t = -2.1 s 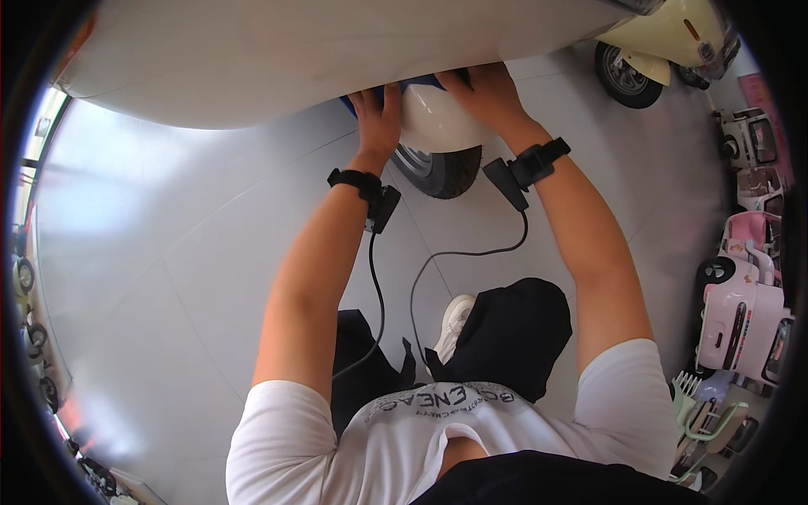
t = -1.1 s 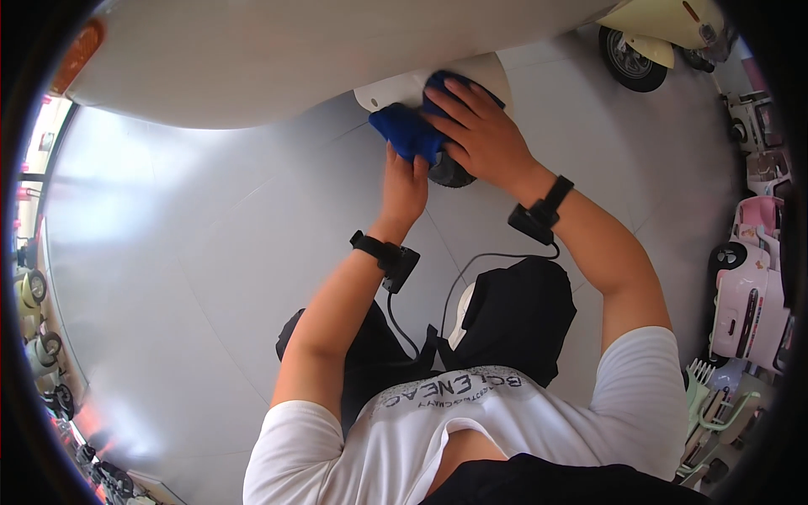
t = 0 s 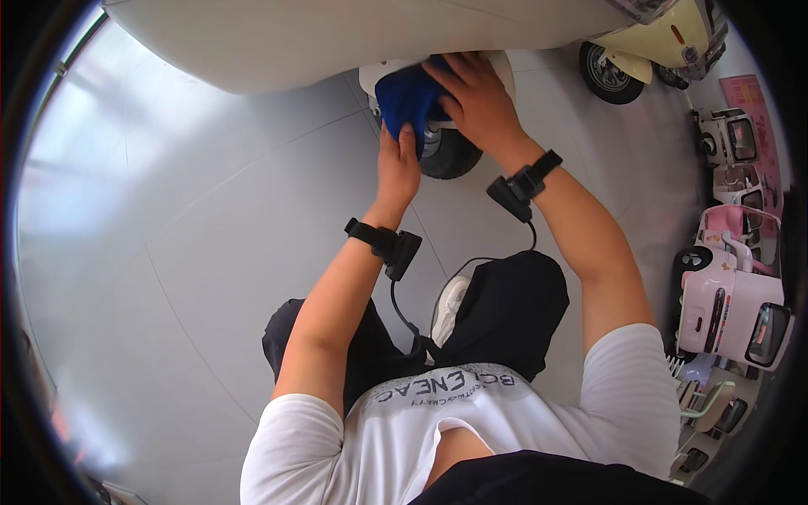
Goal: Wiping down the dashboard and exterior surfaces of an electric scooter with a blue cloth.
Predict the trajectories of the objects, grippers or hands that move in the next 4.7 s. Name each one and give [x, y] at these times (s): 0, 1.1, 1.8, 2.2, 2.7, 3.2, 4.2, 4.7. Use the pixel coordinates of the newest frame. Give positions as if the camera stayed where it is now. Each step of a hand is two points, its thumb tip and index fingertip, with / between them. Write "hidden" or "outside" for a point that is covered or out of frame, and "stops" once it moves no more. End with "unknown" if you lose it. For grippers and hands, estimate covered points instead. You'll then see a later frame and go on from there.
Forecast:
blue cloth: [412, 93] [472, 91] [436, 60] [447, 86] [460, 120] [442, 84] [524, 139] [402, 106]
left hand: [407, 129]/[400, 112] [462, 103]/[462, 71] [431, 77]/[429, 40] [410, 70]/[427, 42] [453, 169]/[460, 135] [428, 110]/[417, 66] [472, 179]/[492, 157] [304, 137]/[317, 107]
right hand: [446, 100]/[430, 68] [481, 102]/[471, 92] [442, 49]/[439, 31] [479, 59]/[453, 48] [488, 136]/[493, 108] [459, 84]/[462, 57] [553, 141]/[588, 117] [447, 98]/[494, 80]

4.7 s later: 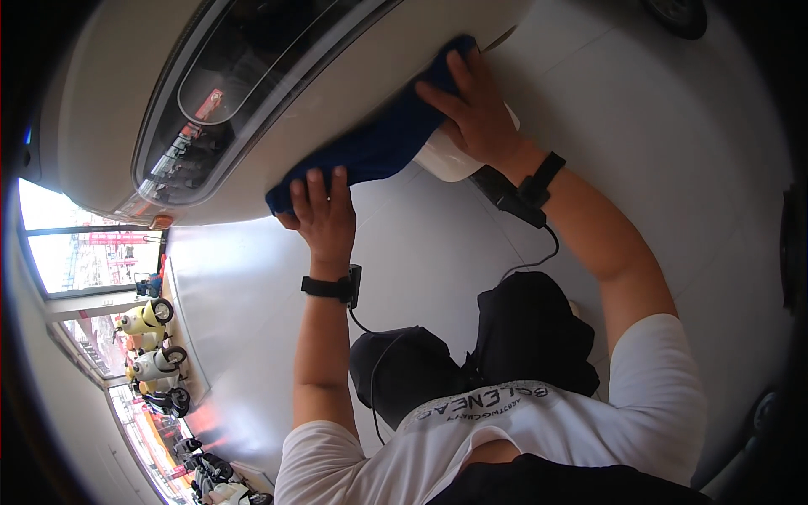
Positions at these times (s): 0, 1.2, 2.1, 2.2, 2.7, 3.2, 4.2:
blue cloth: [381, 139] [322, 150] [353, 174] [349, 178] [325, 169] [370, 77] outside
left hand: [341, 180]/[327, 164] [309, 184]/[291, 166] [353, 162]/[329, 169] [345, 166]/[337, 163] [324, 179]/[263, 184] [371, 129]/[314, 105] outside
right hand: [427, 111]/[402, 92] [374, 106]/[311, 110] [372, 161]/[338, 172] [367, 162]/[335, 177] [397, 120]/[345, 141] [423, 47]/outside unknown

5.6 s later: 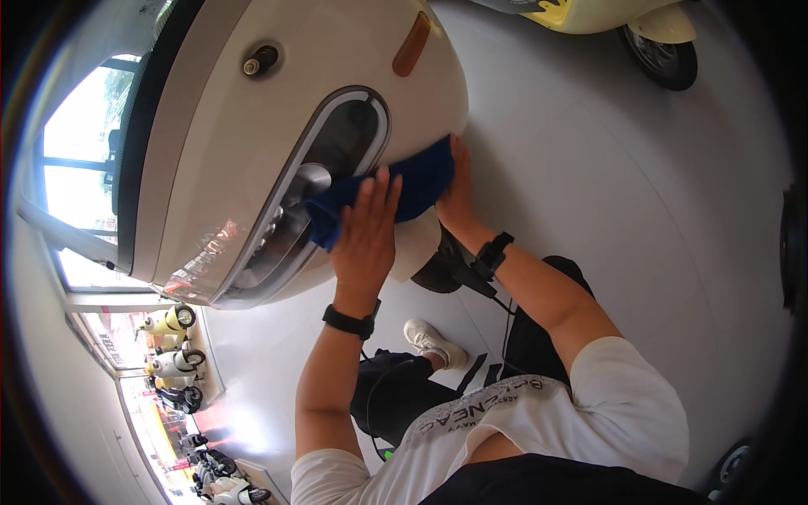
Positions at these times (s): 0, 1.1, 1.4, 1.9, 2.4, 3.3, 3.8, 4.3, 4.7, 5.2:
blue cloth: [401, 187] [426, 171] [404, 198] [425, 134] [412, 151] [340, 167] [327, 147] [192, 223] [183, 107] [173, 228]
left hand: [373, 221]/[395, 181] [428, 194]/[443, 163] [390, 232]/[409, 203] [400, 187]/[427, 144] [392, 201]/[414, 167] [319, 224]/[325, 183] [305, 202]/[306, 160] [197, 268]/[165, 249] [183, 168]/[142, 142] [171, 265]/[140, 249]
right hand: [435, 169]/[451, 135] [454, 149]/[441, 151] [428, 170]/[410, 173] [452, 93]/[458, 69] [433, 127]/[450, 102] [373, 101]/[315, 56] [361, 86]/[312, 35] [194, 195]/[146, 186] outside [181, 212]/[134, 200]

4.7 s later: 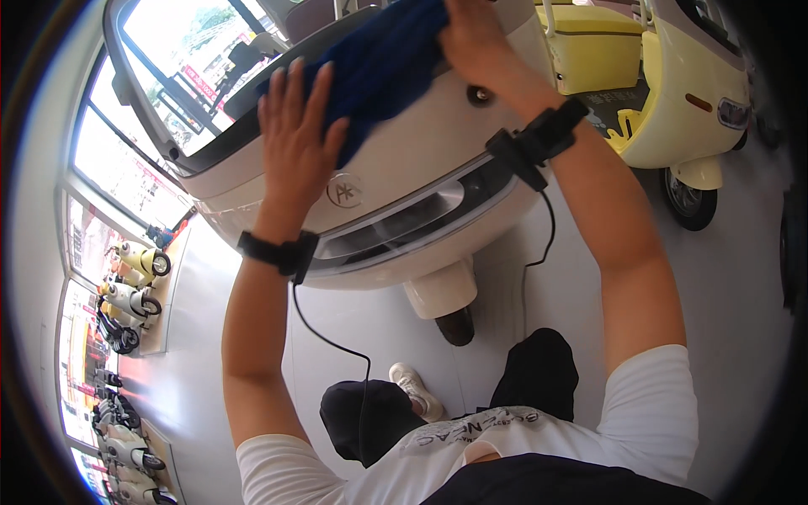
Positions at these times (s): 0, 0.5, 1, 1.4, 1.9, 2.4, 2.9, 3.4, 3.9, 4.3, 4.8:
blue cloth: [372, 69] [280, 159] [383, 66] [430, 38] [403, 53] [327, 142] [371, 203] [276, 152] [321, 230] [244, 141] [262, 196]
left hand: [338, 115]/[330, 66] [243, 192]/[225, 157] [336, 108]/[328, 54] [389, 51]/outside [361, 90]/[369, 37] [277, 196]/[268, 159] [337, 249]/[320, 216] [251, 175]/[233, 148] [297, 254]/[274, 226] [219, 168]/[193, 148] [240, 220]/[214, 199]
right hand: [452, 23]/outside [307, 149]/[274, 106] [448, 36]/outside [499, 20]/outside [470, 20]/outside [382, 145]/[402, 68] [426, 204]/[448, 140] [311, 119]/[317, 51] [363, 228]/[335, 188] [262, 118]/[241, 71] [308, 203]/[263, 173]

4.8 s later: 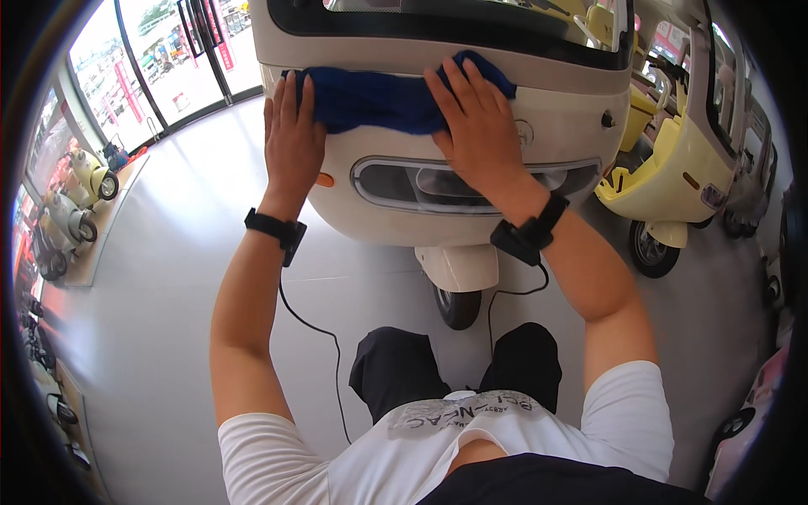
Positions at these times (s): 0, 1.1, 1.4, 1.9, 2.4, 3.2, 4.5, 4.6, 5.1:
blue cloth: [385, 98] [365, 165] [351, 126] [367, 43] [407, 164] [451, 136] [486, 180] [485, 179] [476, 262]
left hand: [315, 118]/[307, 78] [333, 181]/[299, 148] [316, 128]/[279, 97] [316, 47]/[312, 15] [373, 195]/[355, 156] [409, 145]/[410, 106] [427, 184]/[456, 163] [422, 180]/[447, 150] [433, 279]/[446, 260]
right hand: [437, 129]/[431, 74] [411, 187]/[375, 161] [426, 111]/[387, 92] [425, 47]/[395, 24] [468, 177]/[438, 163] [539, 156]/[512, 127] [564, 194]/[551, 158] [558, 188]/[554, 152] [515, 272]/[510, 248]

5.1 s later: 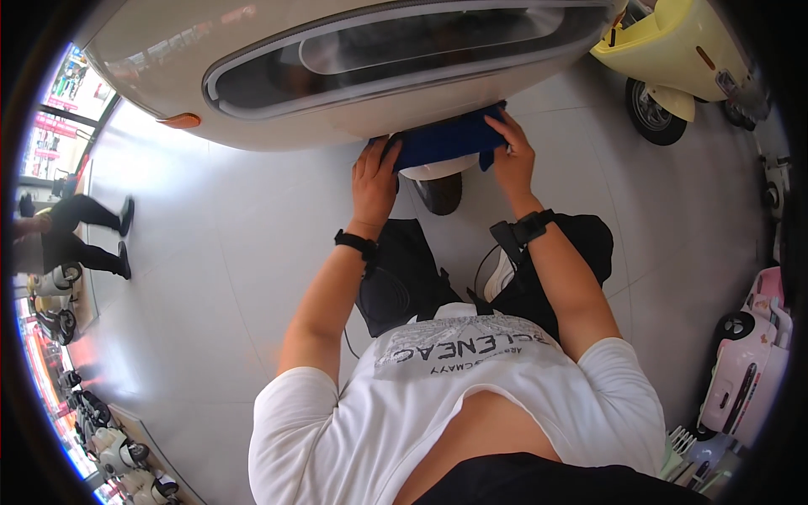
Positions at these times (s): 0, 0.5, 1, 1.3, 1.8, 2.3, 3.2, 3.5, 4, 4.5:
left hand: [394, 170]/[404, 145] [409, 140]/[379, 119] [427, 156]/[399, 132] [423, 141]/[399, 119] [427, 143]/[410, 126] [410, 134]/[402, 119] [426, 154]/[403, 128] [418, 132]/[411, 118] [419, 139]/[413, 124] [434, 163]/[393, 129]
right hand: [499, 144]/[487, 116] [452, 127]/[454, 104] [456, 156]/[462, 121] [451, 136]/[457, 109] [453, 128]/[455, 116] [441, 118]/[442, 100] [454, 150]/[466, 110] [453, 116]/[462, 98] [458, 111]/[460, 103] [461, 144]/[472, 113]

